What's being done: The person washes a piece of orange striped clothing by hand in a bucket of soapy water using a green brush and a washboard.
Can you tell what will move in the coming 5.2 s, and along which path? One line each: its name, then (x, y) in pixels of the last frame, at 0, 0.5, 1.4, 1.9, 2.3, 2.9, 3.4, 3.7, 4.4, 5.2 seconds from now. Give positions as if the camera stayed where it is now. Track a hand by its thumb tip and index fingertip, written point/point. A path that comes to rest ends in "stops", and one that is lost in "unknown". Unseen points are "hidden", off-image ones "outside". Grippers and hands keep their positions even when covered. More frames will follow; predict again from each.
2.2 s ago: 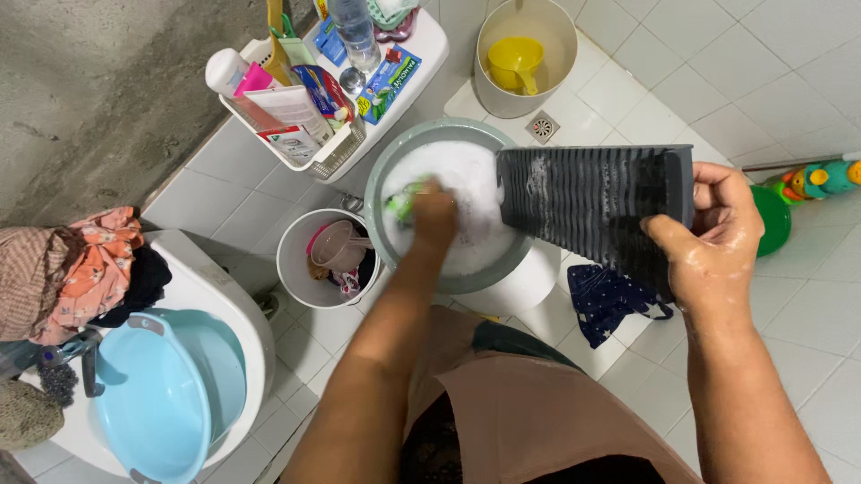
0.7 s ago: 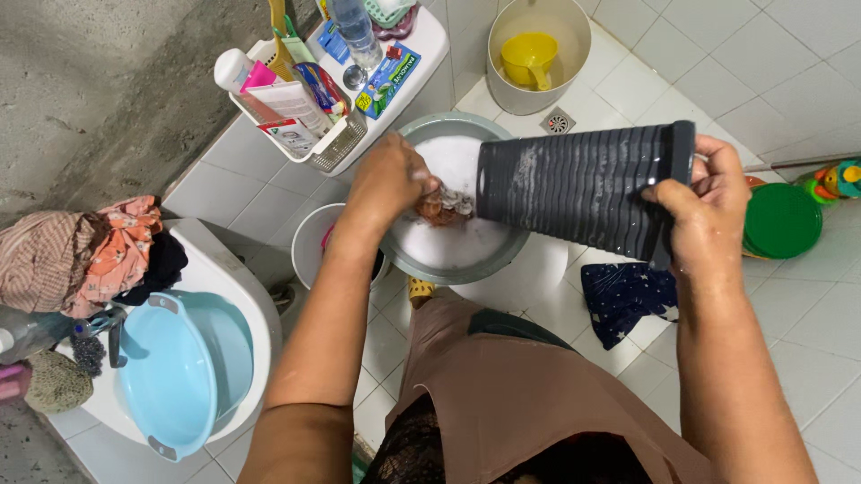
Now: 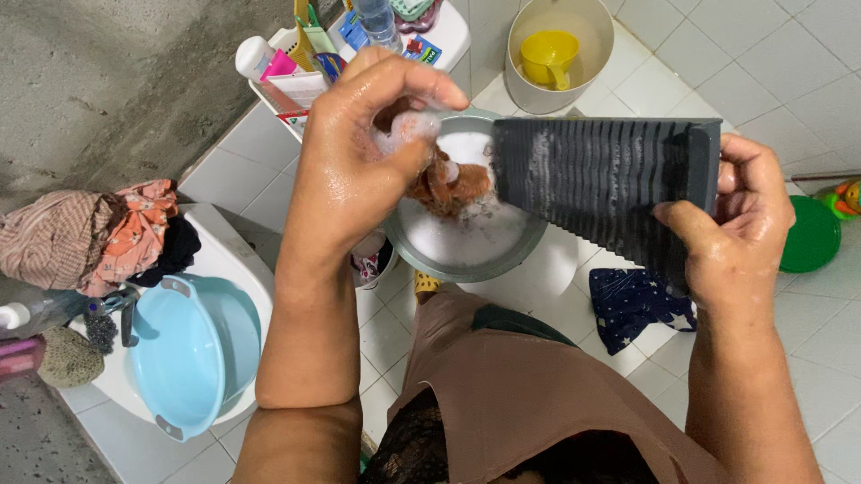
dark grey ribbed washboard: (605, 188) (566, 221) (547, 206) stops
orange striped garment: (444, 177) (470, 227) (509, 214) (486, 230) (483, 225) (490, 217) (505, 211) (525, 224) (496, 230) (497, 184)
green scrub brush: hidden hidden hidden (445, 203) (442, 197) (440, 197) (546, 213) (489, 180) (492, 165) (516, 82)
left hand: (418, 145)/(448, 109) (523, 172)/(547, 156) (439, 198)/(433, 179) (448, 202)/(423, 178) (454, 222)/(456, 203) (432, 204)/(428, 200) (548, 232)/(549, 209) (506, 197)/(500, 174) (507, 213)/(504, 194) (520, 147)/(522, 132)
right hand: (670, 208)/(706, 147) (583, 221)/(626, 161) (559, 226)/(561, 180) (515, 211)/(504, 186) (494, 241)/(477, 217) (537, 197)/(550, 193) (576, 236)/(589, 232) (569, 233)/(582, 231) (515, 191)/(528, 183) (514, 222)/(519, 214)

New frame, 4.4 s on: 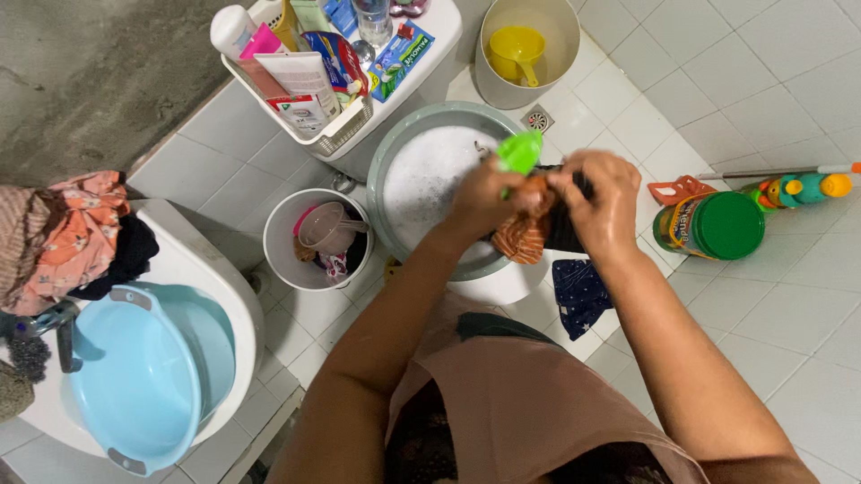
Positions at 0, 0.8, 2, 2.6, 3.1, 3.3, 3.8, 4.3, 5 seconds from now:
orange striped garment: (525, 222) (528, 174) (520, 191) (533, 187) (495, 207) (511, 190) (504, 183) (519, 193) (520, 196)
green scrub brush: (518, 155) (588, 66) (543, 117) (584, 116) (470, 96) (486, 113) (516, 76) (488, 173) (461, 126)
left hand: (535, 204)/(528, 185) (590, 135)/(585, 120) (538, 168)/(541, 140) (547, 189)/(583, 147) (478, 156)/(480, 134) (507, 153)/(511, 137) (520, 131)/(514, 126) (503, 165)/(510, 173) (487, 160)/(480, 158)
right hand: (549, 181)/(565, 173) (528, 213)/(530, 204) (538, 194)/(537, 194) (536, 177)/(525, 162) (541, 186)/(530, 190) (545, 175)/(532, 145) (509, 211)/(502, 214) (555, 168)/(525, 161) (578, 192)/(565, 202)

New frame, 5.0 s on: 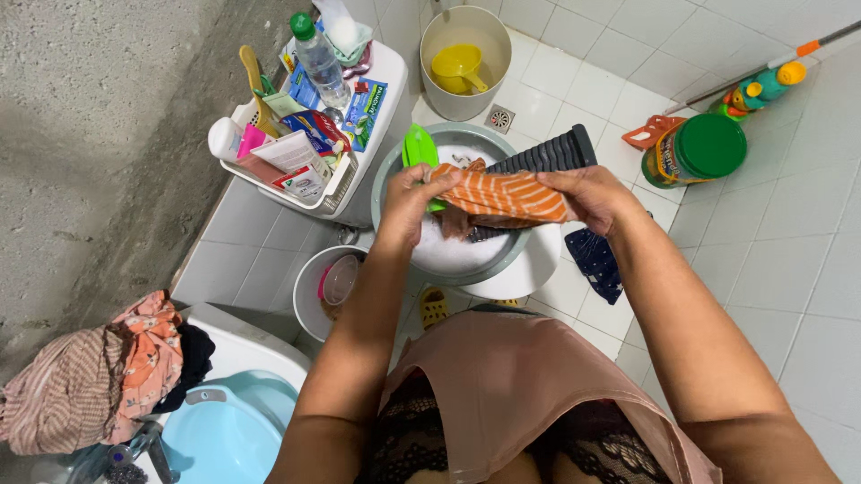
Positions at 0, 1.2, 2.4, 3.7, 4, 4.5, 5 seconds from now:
orange striped garment: (495, 196) (499, 189) (486, 206) (458, 207) (484, 196) (481, 196) (470, 216)
green scrub brush: (421, 156) hidden (418, 186) (532, 183) (471, 192) (437, 214) (493, 149)
left hand: (454, 177)/(448, 177) (429, 208)/(414, 186) (438, 199)/(430, 167) (543, 203)/(522, 164) (484, 197)/(465, 167) (447, 219)/(432, 191) (508, 201)/(508, 184)
right hand: (545, 175)/(538, 187) (570, 172)/(577, 163) (556, 183)/(565, 171) (564, 185)/(574, 184) (561, 191)/(569, 189) (565, 189)/(576, 187) (520, 182)/(520, 180)

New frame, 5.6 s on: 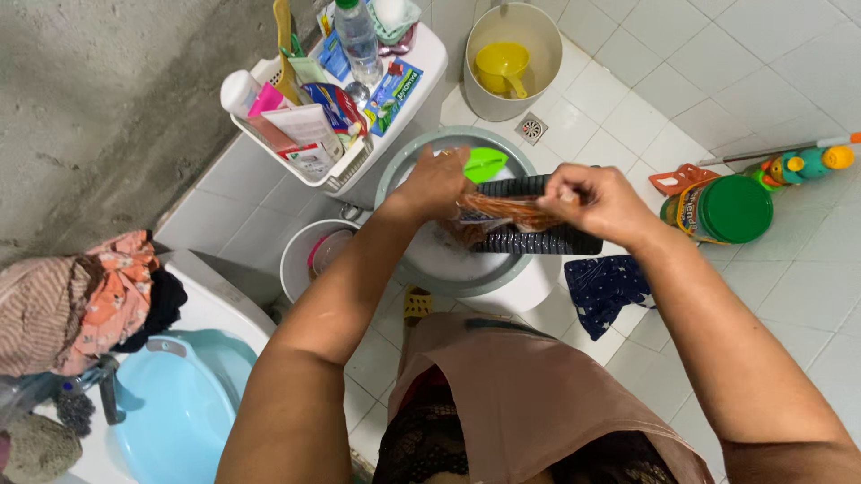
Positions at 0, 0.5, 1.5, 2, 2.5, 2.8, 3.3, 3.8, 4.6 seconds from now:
orange striped garment: (498, 215) (494, 212) (524, 224) (502, 213) (504, 227) (496, 247) (496, 223) (483, 224) (499, 220)
green scrub brush: (480, 165) (448, 154) (458, 155) (488, 152) (467, 168) (493, 191) (426, 186) (454, 153) (448, 179)
left hand: (452, 214)/(467, 198) (461, 228)/(460, 188) (454, 213)/(454, 193) (493, 204)/(489, 192) (498, 222)/(483, 198) (505, 236)/(500, 232) (469, 210)/(454, 208) (458, 179)/(469, 181) (473, 206)/(474, 200)
right hand: (540, 205)/(552, 203) (509, 195)/(513, 201) (587, 213)/(585, 210) (522, 229)/(526, 203) (514, 196)/(499, 194) (509, 199)/(488, 205) (529, 189)/(515, 182) (500, 228)/(501, 219) (539, 192)/(520, 185)

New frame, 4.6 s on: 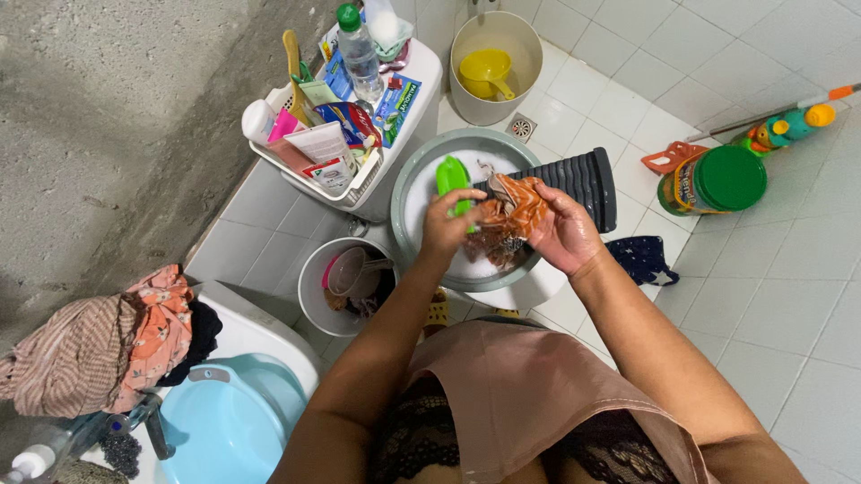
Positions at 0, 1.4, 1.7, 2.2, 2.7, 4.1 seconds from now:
orange striped garment: (509, 218) (518, 210) (513, 208) (529, 205) (525, 216) (519, 209)
green scrub brush: (455, 184) (510, 110) (449, 114) (425, 195) (538, 180) (426, 187)
left hand: (482, 207)/(481, 202) (534, 164)/(522, 158) (478, 149)/(469, 150) (445, 203)/(431, 179) (549, 202)/(529, 166) (433, 200)/(435, 176)
right hand: (545, 186)/(525, 182) (532, 237)/(531, 237) (566, 214)/(566, 211) (598, 199)/(610, 195) stops

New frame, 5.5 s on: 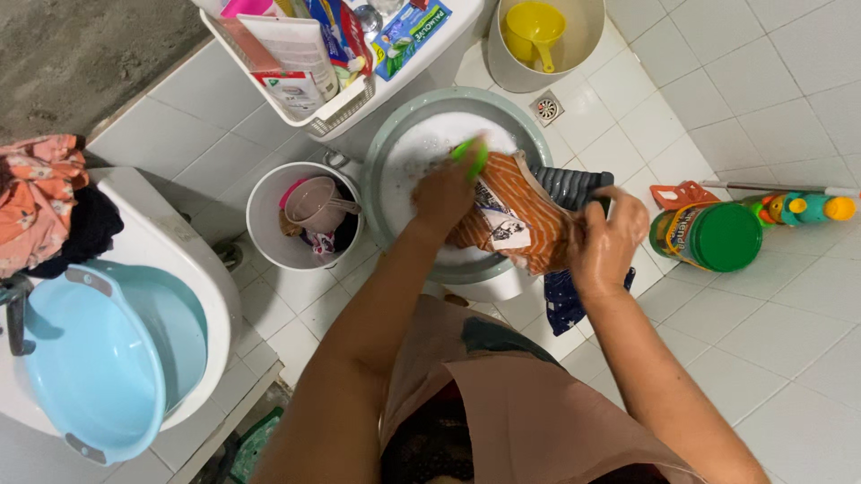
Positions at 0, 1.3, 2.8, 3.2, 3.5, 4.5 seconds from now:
orange striped garment: (511, 215) (509, 211) (508, 202) (516, 207) (515, 199) (504, 199)
green scrub brush: (470, 156) (455, 145) hidden (508, 180) (478, 178) (452, 169)
left hand: (470, 181)/(487, 135) (457, 176)/(456, 149) (427, 171)/(409, 138) (509, 204)/(496, 165) (491, 198)/(488, 164) (462, 184)/(454, 147)

